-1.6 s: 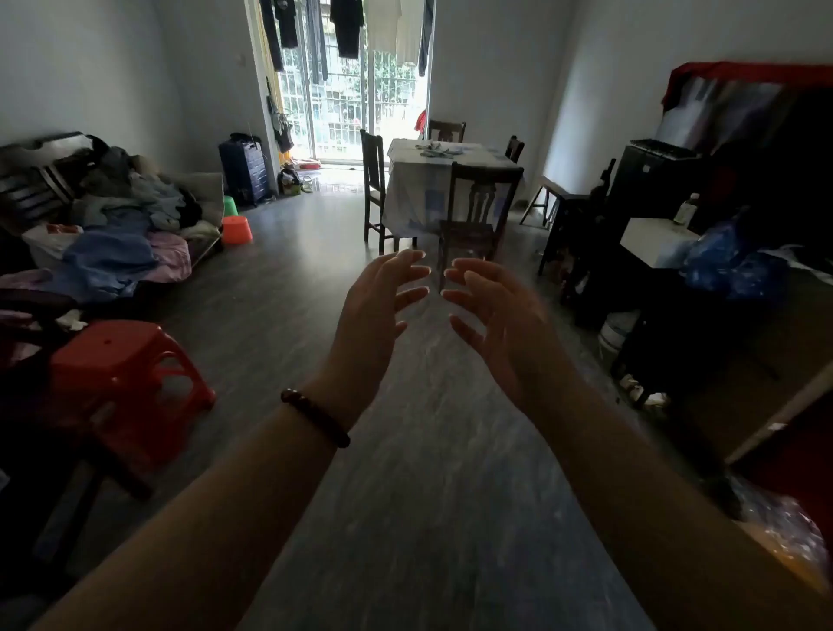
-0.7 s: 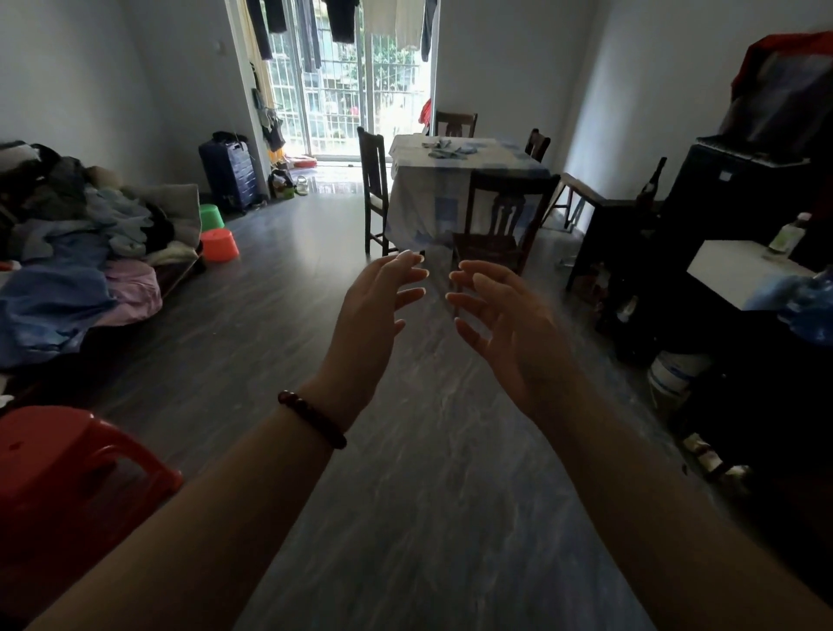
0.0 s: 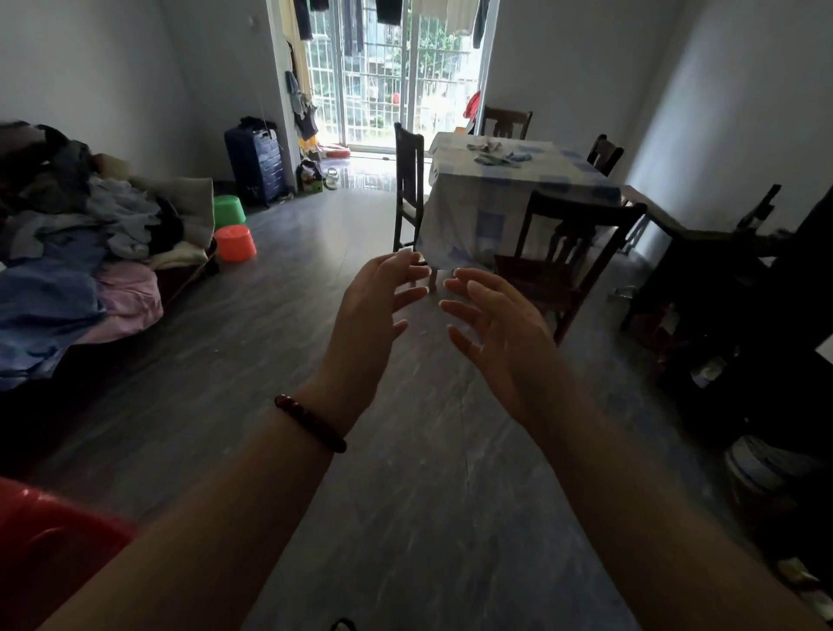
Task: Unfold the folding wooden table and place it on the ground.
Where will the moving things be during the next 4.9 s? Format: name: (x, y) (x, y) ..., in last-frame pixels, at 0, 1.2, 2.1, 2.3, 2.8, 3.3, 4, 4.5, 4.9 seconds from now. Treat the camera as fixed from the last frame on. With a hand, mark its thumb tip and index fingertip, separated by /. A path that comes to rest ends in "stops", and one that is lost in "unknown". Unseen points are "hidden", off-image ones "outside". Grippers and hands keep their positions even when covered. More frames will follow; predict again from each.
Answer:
left hand: (410, 248)/(432, 254) (368, 116)/(380, 119) (331, 95)/(339, 99) (333, 87)/(340, 92) (318, 78)/(325, 81) (300, 69)/(307, 73) (308, 61)/(315, 66) (317, 61)/(322, 63) (322, 55)/(327, 57)
right hand: (466, 287)/(451, 276) (395, 124)/(391, 123) (348, 93)/(343, 94) (348, 86)/(344, 86) (336, 82)/(333, 79) (313, 74)/(310, 72) (316, 61)/(315, 61) (325, 73)/(324, 67) unknown

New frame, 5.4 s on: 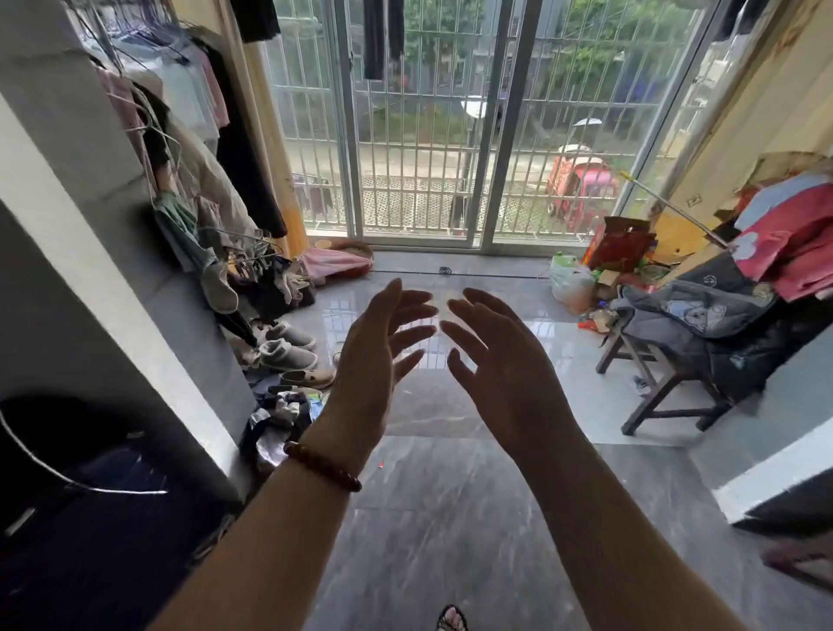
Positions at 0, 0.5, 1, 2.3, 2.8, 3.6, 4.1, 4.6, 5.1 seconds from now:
left hand: (404, 275)/(441, 297) (441, 173)/(458, 187) (417, 101)/(430, 114) (364, 83)/(369, 82) (310, 78)/(313, 77) (258, 87)/(259, 85) (235, 97)/(232, 93) (202, 104)/(200, 104) (205, 126)/(201, 124)
right hand: (468, 306)/(460, 291) (479, 191)/(473, 181) (444, 113)/(440, 105) (379, 82)/(374, 80) (323, 76)/(318, 73) (264, 83)/(257, 83) (238, 89)/(234, 88) (210, 101)/(206, 107) (207, 128)/(204, 127)

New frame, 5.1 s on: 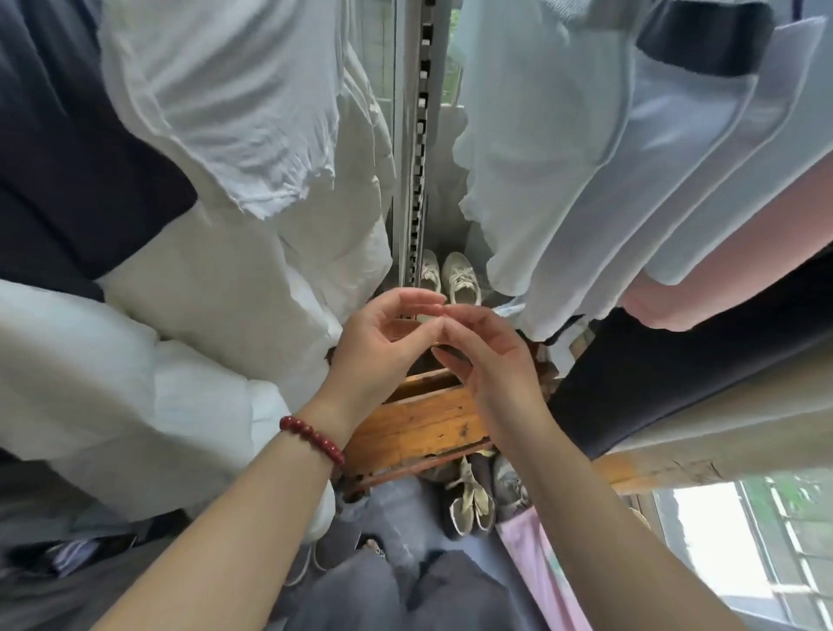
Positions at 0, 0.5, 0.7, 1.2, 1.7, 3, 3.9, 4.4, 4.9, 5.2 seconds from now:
folding wooden table: (423, 414) (423, 414) (423, 414) (428, 393) (440, 418) (475, 486) outside outside outside outside
left hand: (446, 316)/(449, 298) (431, 365)/(431, 354) (429, 357)/(431, 345) (411, 349)/(406, 338) (415, 386)/(420, 381) (451, 463)/(461, 461) outside outside unknown
right hand: (443, 325)/(435, 317) (433, 368)/(429, 367) (433, 359)/(430, 354) (422, 354)/(419, 330) (426, 383)/(428, 374) (482, 483)/(478, 472) outside outside unknown

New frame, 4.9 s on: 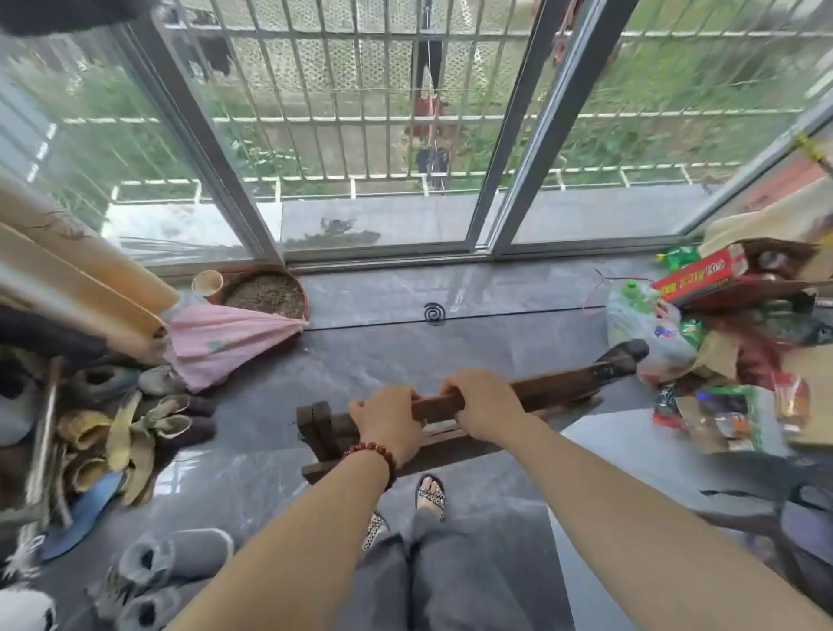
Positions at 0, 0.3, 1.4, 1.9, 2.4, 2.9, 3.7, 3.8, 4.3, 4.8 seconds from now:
folding wooden table: (449, 419) (488, 452) (585, 518) (529, 510) (510, 499) (510, 484) (502, 476) (505, 477) (507, 483) (523, 495)
left hand: (417, 410)/(420, 403) (454, 428)/(461, 426) (557, 523)/(554, 518) (511, 526)/(505, 524) (499, 529)/(494, 532) (511, 515)/(506, 520) (515, 512)/(521, 512) (519, 512)/(523, 513) (521, 515)/(523, 523) (538, 558)/(530, 552)
right hand: (459, 409)/(441, 396) (499, 439)/(481, 425) (584, 506)/(557, 506) (532, 501)/(508, 509) (514, 495)/(496, 494) (506, 478)/(498, 483) (497, 469)/(496, 472) (502, 472)/(498, 474) (505, 492)/(508, 504) (528, 543)/(523, 543)

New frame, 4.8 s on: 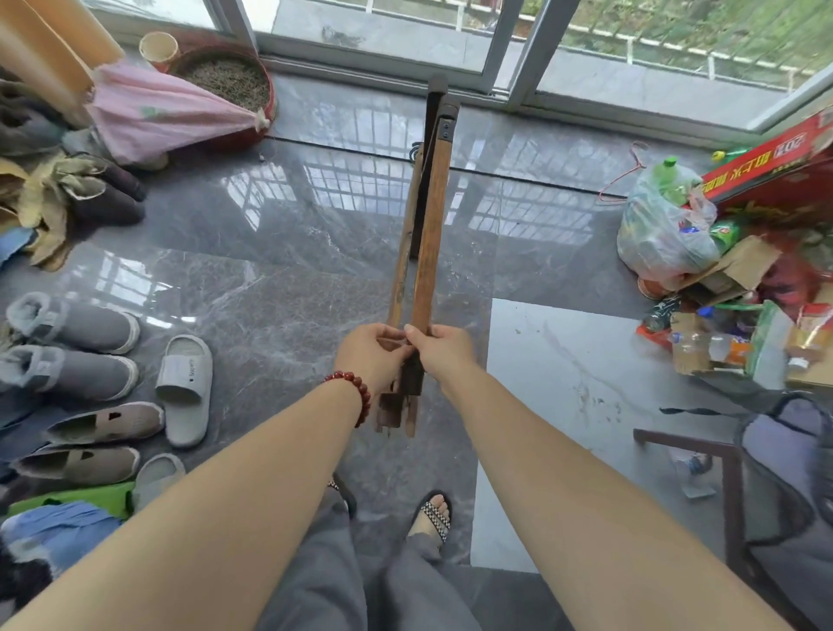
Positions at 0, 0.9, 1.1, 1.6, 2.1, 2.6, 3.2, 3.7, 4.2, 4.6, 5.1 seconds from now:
folding wooden table: (416, 267) (403, 303) (403, 313) (403, 360) (389, 368) (389, 388) (400, 399) (404, 375) (406, 358) (408, 349) (410, 340)
left hand: (412, 342)/(407, 338) (397, 413)/(390, 396) (398, 414)/(391, 400) (406, 412)/(395, 396) (380, 416)/(378, 395) (377, 429)/(377, 400) (383, 426)/(388, 411) (382, 421)/(386, 414) (381, 418)/(381, 409) (388, 417)/(378, 407) (386, 417)/(386, 412)
right hand: (406, 323)/(403, 329) (417, 411)/(400, 383) (395, 420)/(399, 376) (388, 421)/(412, 380) (379, 431)/(393, 395) (390, 423)/(401, 400) (410, 425)/(427, 409) (411, 423)/(418, 404) (411, 424)/(416, 404) (409, 420)/(415, 403) (410, 416)/(419, 398)

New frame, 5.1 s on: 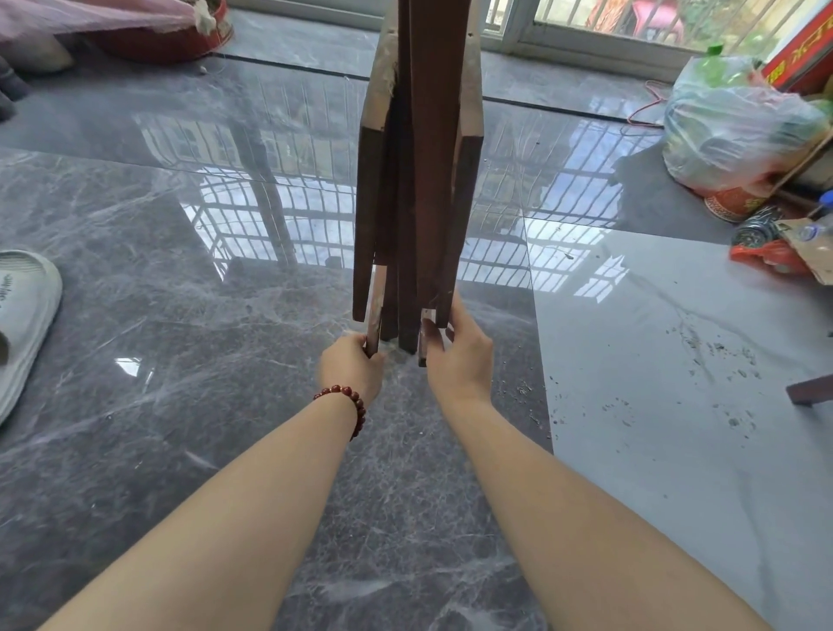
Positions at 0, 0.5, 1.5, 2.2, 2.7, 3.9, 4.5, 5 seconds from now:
folding wooden table: (422, 143) (419, 146) (425, 155) (436, 161) (437, 161) (460, 153) (452, 147) (459, 175)
left hand: (377, 346)/(378, 344) (373, 352)/(380, 363) (370, 359)/(370, 367) (377, 359)/(375, 366) (380, 359)/(374, 362) (378, 375)/(371, 382) (373, 379)/(361, 377) (379, 390)/(368, 385)
right hand: (428, 320)/(443, 283) (427, 319)/(444, 285) (411, 356)/(411, 351) (417, 361)/(421, 363) (420, 362)/(428, 361) (476, 391)/(474, 381) (472, 397)/(473, 382) (470, 400)/(474, 392)

